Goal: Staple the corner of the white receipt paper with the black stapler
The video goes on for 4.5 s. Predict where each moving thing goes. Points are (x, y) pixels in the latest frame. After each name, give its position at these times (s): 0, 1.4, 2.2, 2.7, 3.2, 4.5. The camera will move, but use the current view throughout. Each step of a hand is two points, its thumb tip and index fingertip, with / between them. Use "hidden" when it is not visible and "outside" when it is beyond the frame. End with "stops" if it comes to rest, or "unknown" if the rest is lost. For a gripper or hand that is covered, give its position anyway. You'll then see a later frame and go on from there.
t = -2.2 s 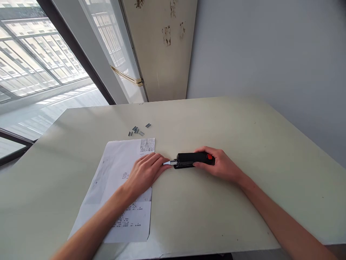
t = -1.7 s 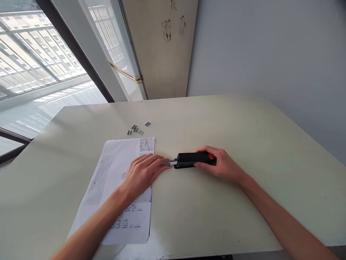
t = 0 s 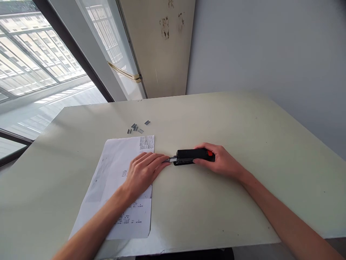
black stapler: (195, 156) (195, 157) (195, 156) (195, 156) (193, 167) (194, 163)
white receipt paper: (119, 183) (119, 183) (119, 183) (119, 183) (119, 183) (131, 202)
left hand: (168, 163)/(170, 159) (161, 159)/(168, 151) (168, 162)/(169, 158) (163, 168)/(166, 163) (175, 181)/(172, 177) (139, 161)/(133, 146)
right hand: (194, 161)/(194, 155) (194, 161)/(194, 155) (195, 161)/(195, 155) (195, 161)/(194, 155) (192, 173)/(190, 165) (193, 169)/(193, 159)

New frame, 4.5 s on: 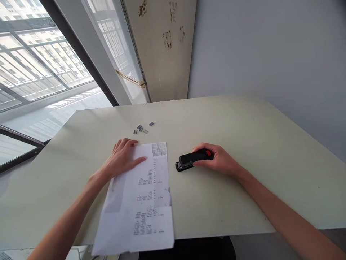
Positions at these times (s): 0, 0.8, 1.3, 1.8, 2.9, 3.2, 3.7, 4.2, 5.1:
black stapler: (195, 159) (206, 156) (201, 157) (195, 157) (195, 157) (194, 157) (194, 158) (194, 159) (200, 158)
white receipt paper: (138, 194) (168, 202) (163, 201) (172, 198) (176, 196) (176, 196) (177, 198) (178, 197) (165, 201)
left hand: (144, 159)/(139, 145) (171, 152)/(168, 153) (181, 192)/(187, 173) (192, 191)/(198, 173) (192, 189)/(197, 172) (192, 189)/(197, 172) (192, 189)/(196, 172) (192, 188)/(197, 172) (173, 192)/(182, 177)
right hand: (194, 164)/(193, 156) (207, 160)/(207, 153) (195, 139)/(194, 146) (192, 141)/(190, 147) (194, 142)/(190, 145) (193, 143)/(189, 145) (193, 143)/(189, 143) (194, 145)/(190, 143) (204, 163)/(198, 152)

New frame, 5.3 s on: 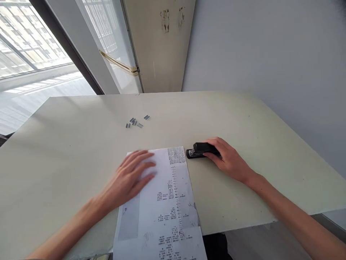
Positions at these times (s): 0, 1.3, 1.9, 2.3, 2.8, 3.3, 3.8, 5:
black stapler: (203, 150) (214, 135) (199, 141) (177, 145) (177, 147) (174, 149) (176, 151) (185, 148)
white receipt paper: (158, 201) (248, 195) (250, 186) (224, 148) (227, 148) stops
left hand: (152, 176)/(157, 166) (203, 147)/(193, 146) (197, 143)/(192, 135) (171, 150)/(164, 148) (166, 153)/(162, 153) (158, 158)/(157, 151) (145, 158)/(145, 145) (136, 138)/(148, 137)
right hand: (206, 153)/(201, 145) (269, 172)/(253, 177) (252, 187)/(255, 162) (227, 146)/(225, 132) (198, 133)/(189, 130) (194, 136)/(185, 133) (179, 154)/(179, 148) (184, 148)/(188, 147)

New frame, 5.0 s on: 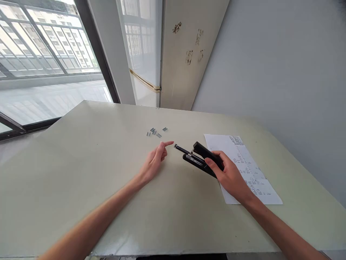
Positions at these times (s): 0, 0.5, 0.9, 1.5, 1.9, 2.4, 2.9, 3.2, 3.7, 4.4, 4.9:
black stapler: (203, 159) (189, 155) (184, 154) (185, 152) (185, 152) (185, 152) (185, 152) (185, 152) (185, 152) (185, 152) (182, 150)
white receipt paper: (241, 166) (241, 166) (241, 166) (241, 166) (241, 166) (241, 166) (241, 166) (241, 166) (241, 166) (241, 166) (228, 168)
strip of staples: hidden hidden (158, 162) (228, 156) (258, 154) (254, 146) (259, 151) (262, 153) (267, 157) stops
left hand: (165, 143)/(172, 145) (156, 142)/(169, 148) (156, 148)/(163, 150) (166, 151)/(178, 155) (166, 148)/(169, 151) (151, 138)/(150, 142) (144, 128)/(144, 131) (149, 129)/(149, 133) (163, 133)/(150, 123) (171, 137)/(172, 133) (190, 153)/(186, 148)
right hand: (206, 158)/(206, 159) (190, 154)/(193, 153) (186, 156)/(188, 150) (193, 167)/(189, 164) (259, 156)/(260, 156) (249, 156)/(251, 149) (251, 157)/(252, 151) (252, 156)/(255, 151) (245, 160)/(242, 153) (242, 161)/(237, 154) (226, 166)/(220, 155)

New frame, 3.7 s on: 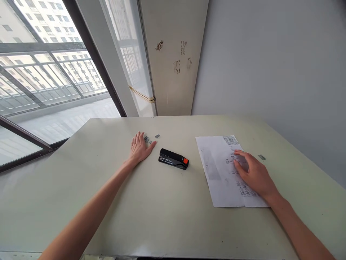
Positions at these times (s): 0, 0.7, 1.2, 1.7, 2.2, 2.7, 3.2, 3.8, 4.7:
black stapler: (174, 159) (174, 159) (169, 157) (126, 148) (128, 153) (130, 155) (130, 155) (130, 155) (125, 151)
white receipt paper: (229, 170) (229, 170) (218, 171) (168, 192) (163, 195) (154, 189) stops
left hand: (155, 142)/(144, 133) (155, 145)/(158, 141) (172, 160)/(172, 154) (129, 148)/(126, 145) (133, 147)/(126, 147) (131, 143)/(122, 141) (121, 151)/(120, 154) (120, 152)/(120, 156) (124, 151)/(120, 149)
right hand: (235, 162)/(234, 154) (231, 163)/(228, 157) (216, 169)/(211, 159) (159, 195)/(164, 173) (159, 201)/(163, 179) (160, 187)/(160, 170) (198, 156)/(195, 159) (195, 158)/(193, 160) (196, 159)/(193, 161)

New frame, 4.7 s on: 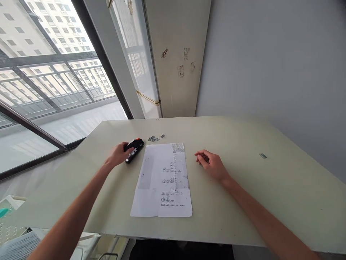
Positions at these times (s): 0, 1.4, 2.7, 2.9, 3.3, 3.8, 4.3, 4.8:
black stapler: (134, 149) (208, 165) stops
strip of staples: (163, 136) (163, 136) (163, 136) hidden hidden hidden (184, 163) (185, 173)
left hand: (133, 149)/(130, 148) (200, 167)/(194, 167) (162, 138)/(159, 134) (167, 134)/(164, 134) (180, 137)/(181, 139) (185, 157)/(185, 158) (188, 165)/(188, 165) (182, 175)/(182, 174)
right hand: (198, 156)/(195, 158) (219, 156)/(213, 155) (208, 167)/(209, 163) stops

